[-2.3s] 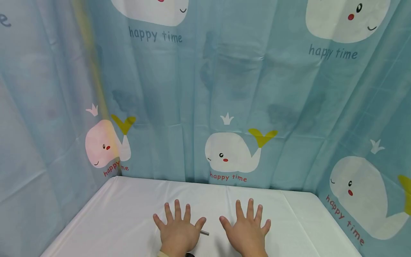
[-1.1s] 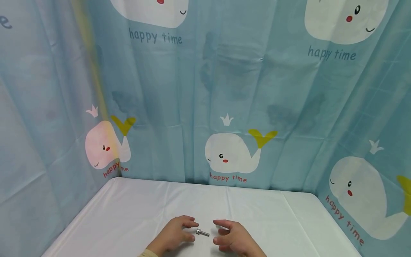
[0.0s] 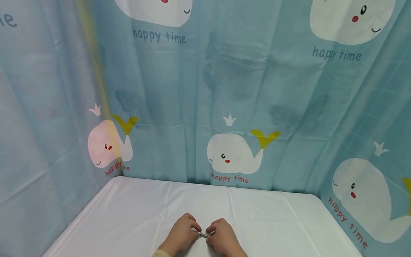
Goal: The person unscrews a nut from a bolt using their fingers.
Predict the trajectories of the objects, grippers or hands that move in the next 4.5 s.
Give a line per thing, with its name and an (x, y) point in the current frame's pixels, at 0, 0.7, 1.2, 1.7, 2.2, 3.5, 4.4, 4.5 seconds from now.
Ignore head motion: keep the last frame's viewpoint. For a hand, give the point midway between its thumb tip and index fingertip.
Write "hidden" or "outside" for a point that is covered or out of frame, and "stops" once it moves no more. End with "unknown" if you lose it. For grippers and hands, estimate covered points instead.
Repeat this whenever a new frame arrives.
silver metal bolt: (204, 235) (209, 229) (219, 220) (221, 222) (216, 221) (220, 224) (220, 222) (224, 221)
small silver nut: (200, 234) (206, 228) (215, 219) (217, 222) (216, 220) (220, 223) stops
left hand: (195, 237) (202, 232) (211, 222) (212, 224) (211, 222) (216, 226) stops
right hand: (203, 241) (209, 234) (217, 222) (218, 225) (213, 220) (216, 223) stops

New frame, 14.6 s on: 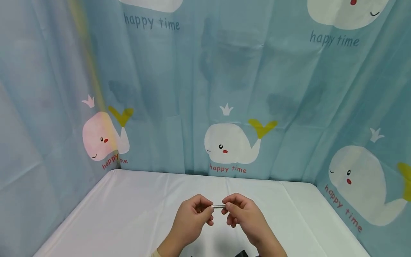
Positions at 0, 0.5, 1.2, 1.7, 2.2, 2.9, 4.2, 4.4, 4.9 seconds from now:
small silver nut: (225, 206) (225, 207) (227, 206) (228, 207) (226, 206) (227, 205) (227, 205) (230, 206) (240, 202)
right hand: (219, 207) (219, 204) (220, 203) (220, 206) (219, 206) (220, 206) (222, 207) (223, 207) (235, 200)

